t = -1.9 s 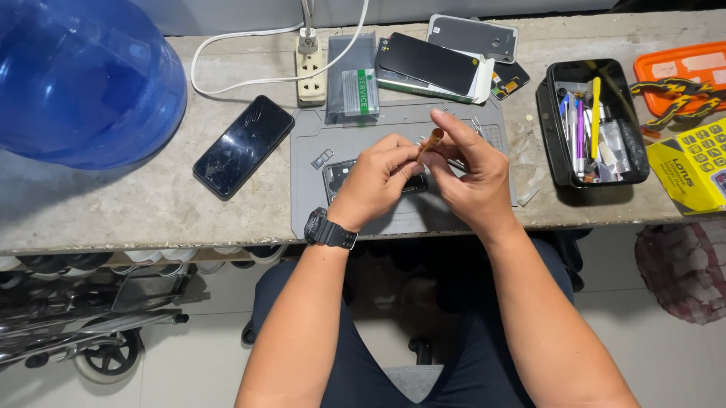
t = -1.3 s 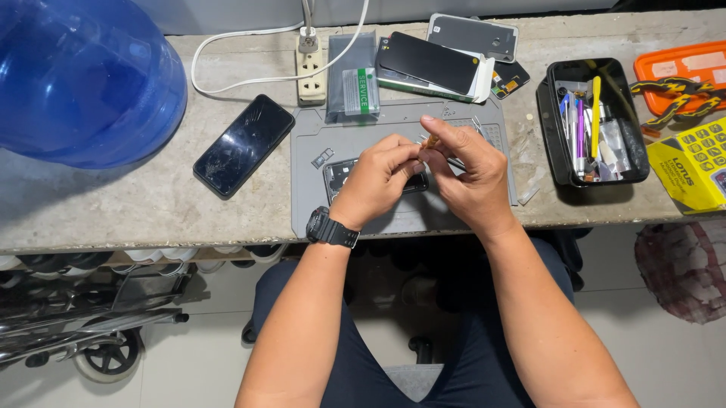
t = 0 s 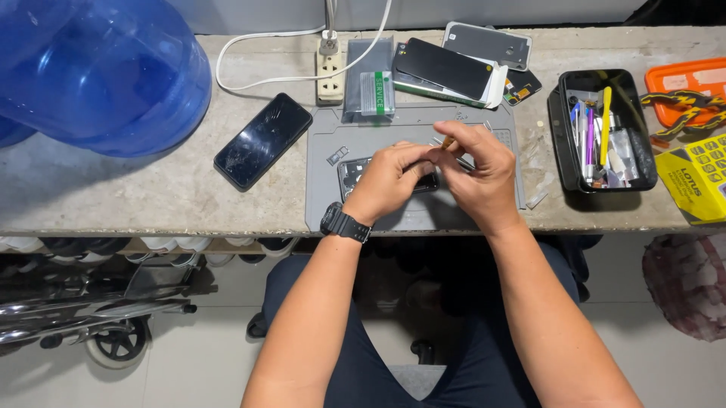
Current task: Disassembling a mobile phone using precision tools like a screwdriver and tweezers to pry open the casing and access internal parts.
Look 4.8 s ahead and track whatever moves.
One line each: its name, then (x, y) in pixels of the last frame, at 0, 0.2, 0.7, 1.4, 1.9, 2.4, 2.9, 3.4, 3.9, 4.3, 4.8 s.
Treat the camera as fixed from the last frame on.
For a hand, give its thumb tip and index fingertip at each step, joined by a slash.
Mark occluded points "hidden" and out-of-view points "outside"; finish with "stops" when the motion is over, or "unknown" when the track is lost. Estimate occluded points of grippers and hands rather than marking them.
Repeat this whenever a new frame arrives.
gold precision screwdriver: (447, 145) (436, 149) (438, 145) (440, 142) (436, 144) (418, 145) (385, 141) stops
metal tweezers: (464, 162) (464, 162) (464, 162) (464, 162) (464, 162) (464, 162) (479, 154) (471, 158) (461, 165) (467, 155) (449, 122)
left hand: (435, 164)/(440, 161) (438, 171)/(430, 163) (444, 175)/(429, 158) (447, 169)/(435, 153) (438, 169)/(432, 157) (440, 164)/(414, 160) (422, 141)/(398, 163) stops
right hand: (435, 148)/(438, 123) (436, 155)/(426, 130) (432, 148)/(428, 125) (439, 146)/(430, 117) (435, 147)/(428, 121) (459, 164)/(454, 142) (473, 156)/(471, 124) (449, 169)/(453, 157) (437, 175)/(443, 165) (442, 163)/(451, 156) (435, 123)/(442, 115)

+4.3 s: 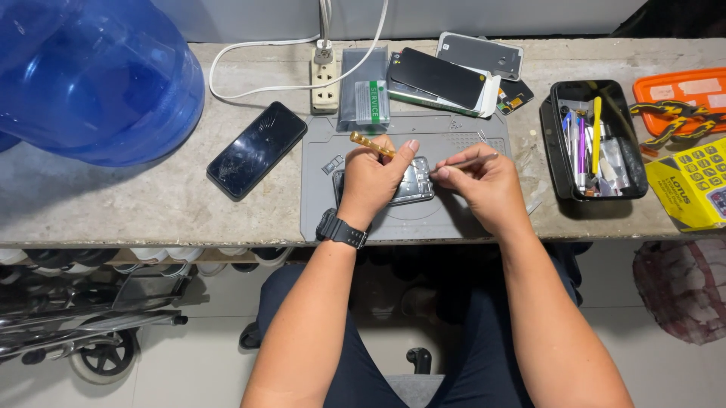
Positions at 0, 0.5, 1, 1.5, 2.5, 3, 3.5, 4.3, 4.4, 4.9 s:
gold precision screwdriver: (375, 147) (376, 148) (389, 127) (446, 157) (430, 174) (432, 170) stops
metal tweezers: (463, 163) (445, 130) (467, 155) (463, 152) (463, 152) (463, 152) (463, 152) (463, 152) (463, 152) (462, 159)
left hand: (413, 145)/(390, 170) (414, 146)/(391, 171) (410, 143)/(396, 151) (440, 184)/(442, 178) (439, 195)/(432, 187) (443, 198)/(430, 184) (442, 194)/(432, 182) (437, 186)/(440, 177) (440, 194)/(431, 175) (439, 186)/(442, 178)
right hand: (437, 171)/(446, 163) (430, 131)/(437, 123) (461, 160)/(465, 147) (439, 166)/(452, 123) (426, 178)/(417, 159) (431, 174)/(426, 152) (434, 174)/(429, 157) (439, 168)/(430, 154) (433, 172)/(429, 153) (445, 166)/(439, 137)

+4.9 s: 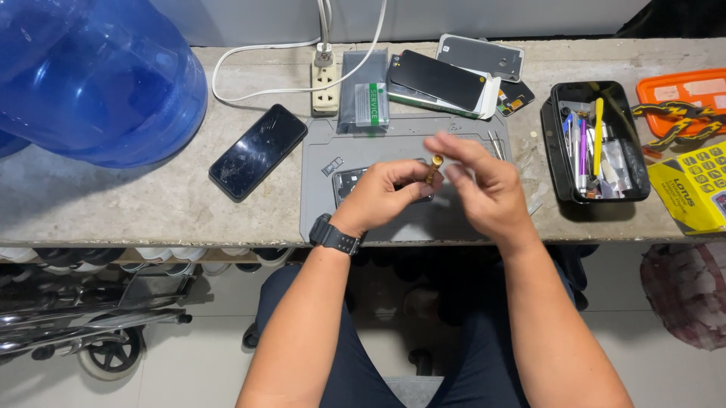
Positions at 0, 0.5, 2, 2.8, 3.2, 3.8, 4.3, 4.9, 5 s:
gold precision screwdriver: (433, 171) (372, 140) (369, 138) (360, 144) (365, 143) (436, 152) (455, 165) (441, 171) (441, 171)
metal tweezers: (459, 161) (460, 166) (440, 209) (457, 166) (447, 138) (467, 165) stops
left hand: (437, 187)/(440, 180) (403, 144)/(381, 151) (404, 141)/(385, 150) (398, 137)/(384, 143) (395, 143)/(384, 139) (436, 177)/(437, 179) (416, 206)/(416, 156) (405, 202)/(407, 155) (408, 201)/(413, 157)
right hand: (441, 167)/(434, 139) (455, 171)/(447, 158) (447, 208)/(444, 216) (452, 166)/(446, 157) (445, 141)/(439, 131) (429, 167)/(437, 129) (456, 159)/(470, 129) (439, 168)/(449, 139) (436, 168)/(444, 141)

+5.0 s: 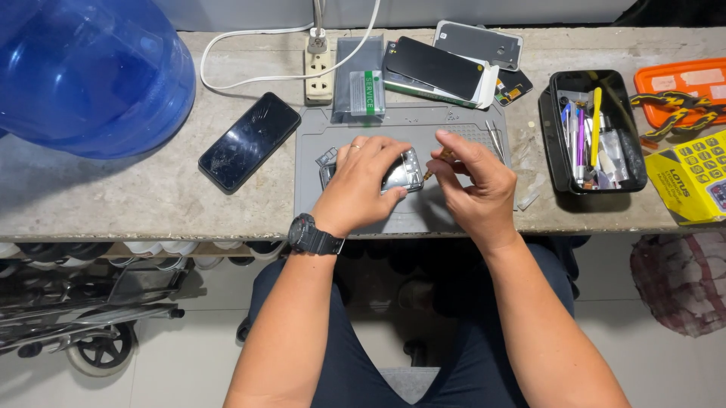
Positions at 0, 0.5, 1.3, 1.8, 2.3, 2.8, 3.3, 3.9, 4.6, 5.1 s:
gold precision screwdriver: (438, 163) (435, 161) (431, 160) (432, 159) (432, 158) (424, 167) (396, 132) (386, 125) stops
metal tweezers: (464, 159) (464, 159) hidden hidden hidden hidden (467, 152) (471, 161) (455, 185) (453, 183)
left hand: (404, 194)/(408, 149) (435, 181)/(421, 177) (432, 182)/(419, 173) (432, 180)/(433, 170) (435, 177)/(438, 169) (441, 186)/(431, 170) (421, 154)/(405, 149) (414, 146)/(403, 141) stops
right hand: (432, 160)/(441, 132) (429, 167)/(423, 148) (427, 163)/(424, 142) (433, 157)/(426, 141) (435, 158)/(427, 138) (430, 158)/(415, 149) (465, 160)/(450, 143) (459, 172)/(455, 160) (432, 186)/(436, 181) (432, 186)/(435, 181)

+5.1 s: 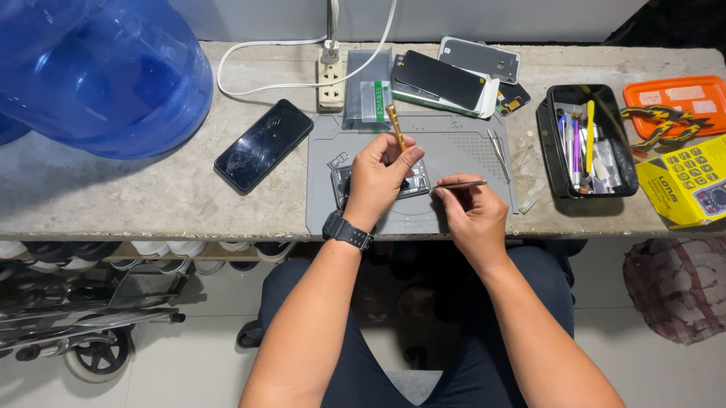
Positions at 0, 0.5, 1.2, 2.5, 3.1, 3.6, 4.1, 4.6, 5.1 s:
gold precision screwdriver: (398, 129) (389, 127) (390, 126) (392, 124) (433, 140) (438, 144) (441, 143) (428, 153) (434, 154)
metal tweezers: (461, 185) (466, 184) (463, 185) (477, 149) (470, 171) stops
left hand: (424, 149)/(414, 144) (416, 142)/(407, 138) (417, 142)/(408, 138) (408, 141)/(404, 125) (433, 159)/(435, 144) (434, 157)/(440, 147) (432, 157)/(442, 151) (432, 168)/(426, 156) (421, 172)/(418, 173)
right hand: (440, 188)/(443, 183) (444, 187)/(449, 182) (443, 187)/(445, 183) (470, 153)/(473, 141) (430, 146)/(435, 117) (438, 148)/(440, 122) (430, 145)/(441, 122) (427, 155)/(425, 135) (435, 154)/(437, 134)

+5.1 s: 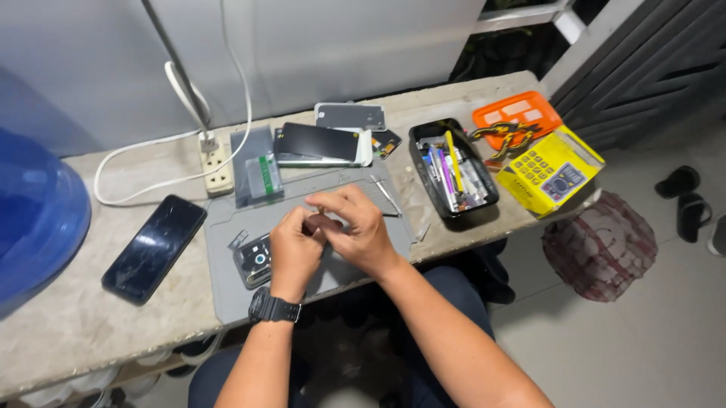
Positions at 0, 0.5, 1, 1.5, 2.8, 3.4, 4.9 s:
gold precision screwdriver: (320, 212) (321, 207) (319, 205) (323, 205) (308, 206) (280, 203) (280, 212)
metal tweezers: (380, 214) (380, 214) (380, 214) (380, 214) (380, 214) (357, 202) hidden
left hand: (320, 228)/(316, 230) (326, 225)/(326, 222) (324, 221)/(329, 221) (326, 224)/(324, 221) (327, 217)/(314, 217) (311, 205)/(295, 219) (320, 214)/(295, 225)
right hand: (315, 215)/(307, 199) (322, 209)/(306, 194) (320, 210)/(310, 191) (322, 209)/(312, 189) (347, 192)/(340, 178) (345, 211)/(335, 197) (327, 238)/(314, 181)

